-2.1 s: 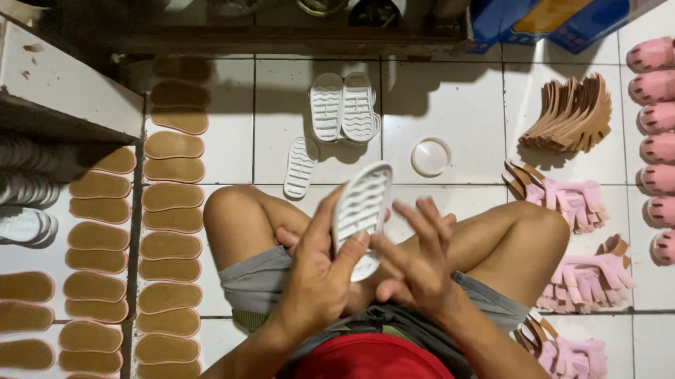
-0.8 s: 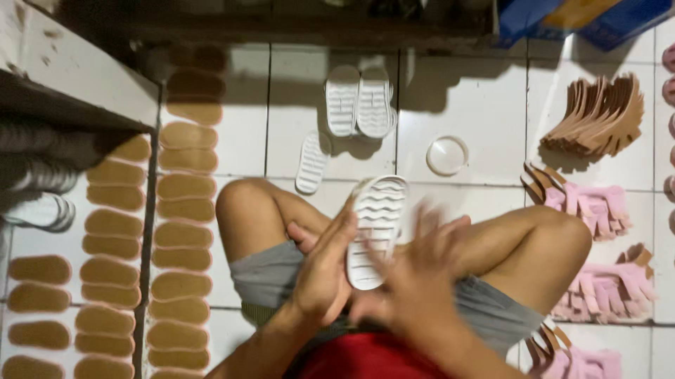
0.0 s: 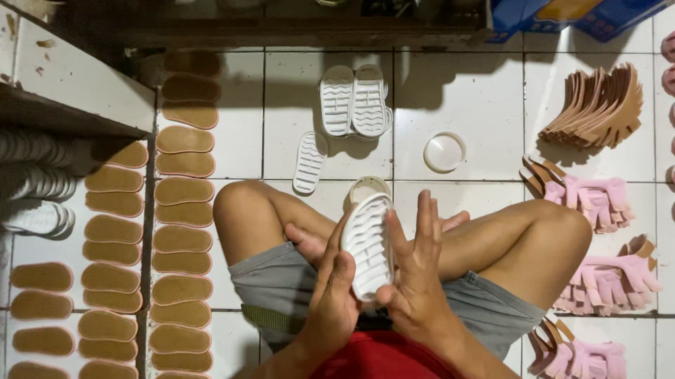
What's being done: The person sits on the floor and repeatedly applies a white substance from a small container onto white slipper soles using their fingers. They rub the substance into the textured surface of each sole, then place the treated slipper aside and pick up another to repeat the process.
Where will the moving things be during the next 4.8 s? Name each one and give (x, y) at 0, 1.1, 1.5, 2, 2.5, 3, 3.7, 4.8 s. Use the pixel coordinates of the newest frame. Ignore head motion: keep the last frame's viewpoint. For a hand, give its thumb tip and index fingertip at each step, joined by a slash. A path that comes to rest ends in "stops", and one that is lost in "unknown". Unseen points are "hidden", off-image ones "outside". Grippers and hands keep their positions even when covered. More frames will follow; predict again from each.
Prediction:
white slipper sole: (369, 247) (366, 213) (354, 107) (351, 84) stops
white slipper sole: (309, 162) (309, 162) (311, 155) (312, 149) (321, 189) (363, 259) (320, 203) (377, 259)
left hand: (339, 251)/(357, 213) (337, 180)/(354, 174) (318, 87)/(310, 78) (319, 161)/(294, 124) (311, 194)/(320, 172) (369, 278)/(367, 228) (311, 215)/(294, 184) (378, 279)/(373, 227)
right hand: (384, 290)/(390, 216) (444, 193)/(425, 173) (397, 87)/(406, 73) (373, 175)/(373, 151) (380, 226)/(385, 210) (413, 357)/(389, 274) (371, 239)/(372, 210) (406, 298)/(400, 232)

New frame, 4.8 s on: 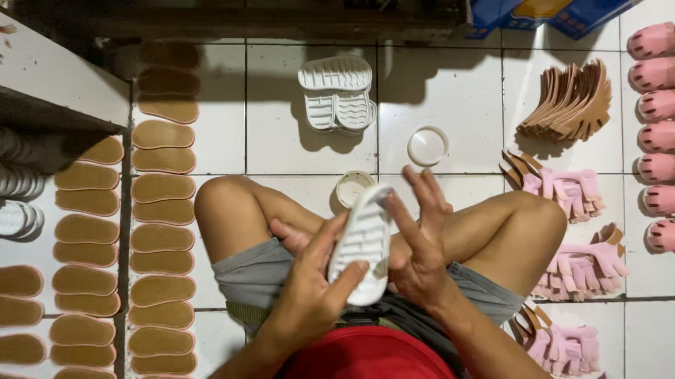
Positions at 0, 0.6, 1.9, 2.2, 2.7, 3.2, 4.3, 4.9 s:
white slipper sole: (363, 245) (319, 200) (346, 240) (322, 220) (346, 257) (346, 218) (337, 110) (337, 110)
stack of white slipper soles: (16, 219) (16, 219) (16, 219) (16, 219) (16, 219) (16, 219) (16, 219) outside
left hand: (364, 265)/(359, 214) (334, 220)/(311, 189) (320, 220)/(343, 201) (294, 219)/(313, 182) (320, 257)/(338, 226) (313, 192)/(330, 184) (155, 163)/(155, 154) outside
right hand: (392, 280)/(385, 218) (347, 307)/(340, 249) (334, 285)/(339, 216) (341, 312)/(343, 247) (341, 274)/(339, 218) (414, 194)/(401, 172) (375, 180)/(391, 152) (403, 169)/(422, 148)

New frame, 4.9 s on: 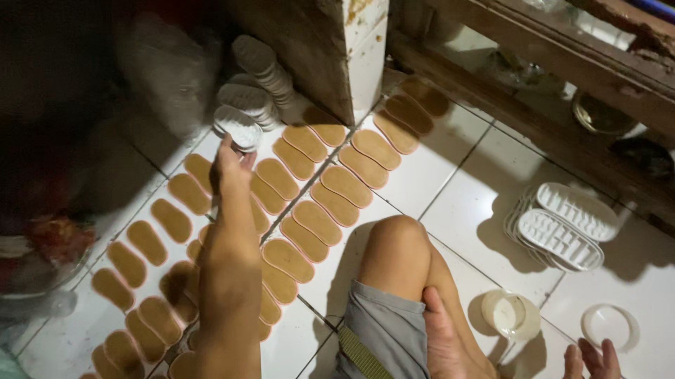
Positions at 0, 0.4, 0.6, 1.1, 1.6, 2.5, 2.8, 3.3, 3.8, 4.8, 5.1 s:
stack of white slipper soles: (238, 127) (228, 133) (261, 162) (482, 226) (487, 249) stops
white slipper sole: hidden hidden hidden hidden (485, 242) outside outside outside (487, 329) outside outside
left hand: (223, 121)/(234, 127) (226, 123)/(228, 126) (266, 164)/(263, 154) (465, 227)/(457, 218) (473, 262)/(479, 225) outside outside outside/(596, 355) (490, 311)/(504, 293) outside outside/(634, 369)
right hand: (576, 334)/(614, 332) (581, 343)/(617, 343) (573, 344)/(603, 335) (559, 352)/(573, 338) (490, 334)/(513, 309) outside outside outside (504, 343)/(524, 327) outside outside

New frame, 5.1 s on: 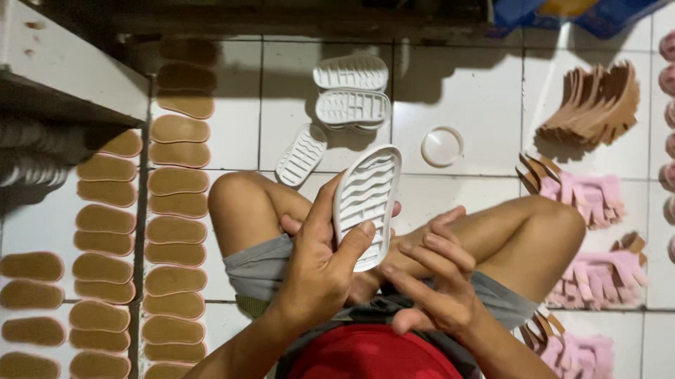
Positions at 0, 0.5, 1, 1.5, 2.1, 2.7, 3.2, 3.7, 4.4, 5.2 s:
white slipper sole: (367, 207) (342, 198) (363, 225) (347, 199) (362, 247) (351, 229) (340, 152) (332, 85) (341, 88) (341, 88)
white slipper sole: (302, 154) (302, 154) (302, 154) (302, 154) (302, 154) (302, 154) (302, 154) (308, 140) (305, 198) (361, 206)
left hand: (372, 228)/(368, 176) (353, 219)/(339, 173) (341, 210)/(370, 188) (322, 193)/(349, 175) (334, 260)/(351, 217) (323, 217)/(351, 204) (315, 168)/(331, 141) (315, 170)/(310, 142) (304, 204)/(313, 180) (370, 230)/(365, 197)
right hand: (394, 325)/(391, 263) (389, 308)/(376, 258) (352, 292)/(363, 219) (336, 306)/(343, 232) (379, 269)/(370, 204) (340, 293)/(347, 231) (345, 199)/(401, 147) (327, 131)/(371, 81) (376, 215)/(387, 204) (373, 302)/(380, 238)

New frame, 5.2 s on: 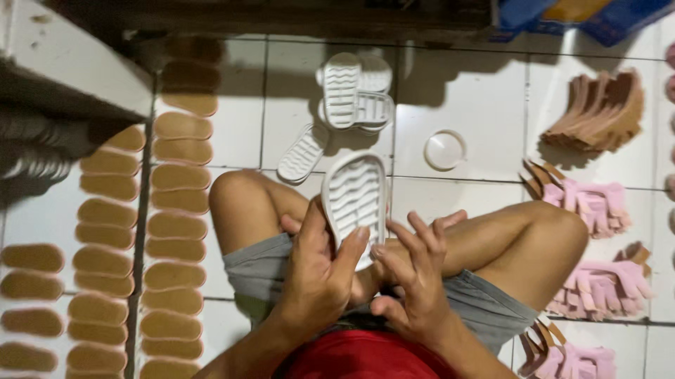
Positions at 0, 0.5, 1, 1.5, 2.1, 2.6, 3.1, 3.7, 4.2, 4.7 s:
white slipper sole: (355, 208) (272, 201) (352, 250) (370, 235) (337, 202) (346, 227) (345, 230) (360, 243) (358, 245) (388, 116)
left hand: (363, 233)/(360, 200) (275, 192)/(267, 169) (354, 264)/(357, 220) (369, 250)/(364, 204) (348, 221)/(335, 186) (323, 217)/(349, 193) (329, 216)/(354, 193) (339, 240)/(350, 203) (329, 235)/(350, 205) (348, 171)/(329, 137)
right hand: (365, 306)/(375, 241) (360, 217)/(368, 182) (405, 281)/(397, 233) (408, 300)/(394, 236) (403, 292)/(383, 244) (349, 315)/(347, 247) (335, 331)/(330, 259) (370, 287)/(382, 224) (346, 303)/(349, 242) (380, 160)/(439, 122)

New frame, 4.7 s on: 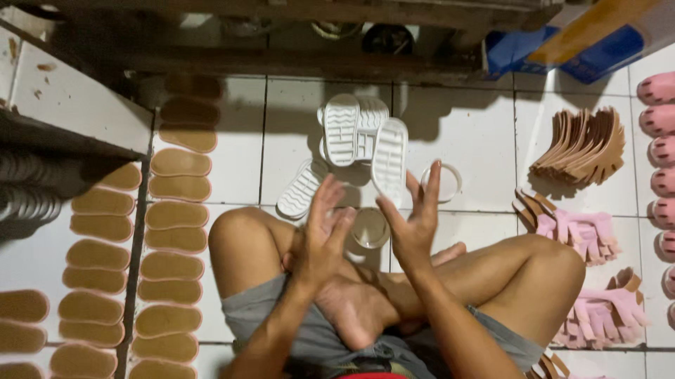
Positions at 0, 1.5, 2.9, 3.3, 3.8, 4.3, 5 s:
white slipper sole: (389, 161) (375, 134) stops
white slipper sole: (302, 188) (361, 305) (306, 280) (365, 311) (372, 289) (375, 269) (369, 280)
left hand: (350, 213)/(330, 178) (365, 317)/(371, 279) (292, 260)/(303, 233) (363, 324)/(365, 266) (371, 305)/(368, 251) (372, 283)/(363, 229) (336, 264)/(360, 236)
right hand: (381, 201)/(437, 163) outside/(392, 304) (374, 256)/(382, 233) (402, 344)/(394, 278) (400, 364)/(391, 295) (393, 355)/(394, 296) (359, 352)/(363, 276)

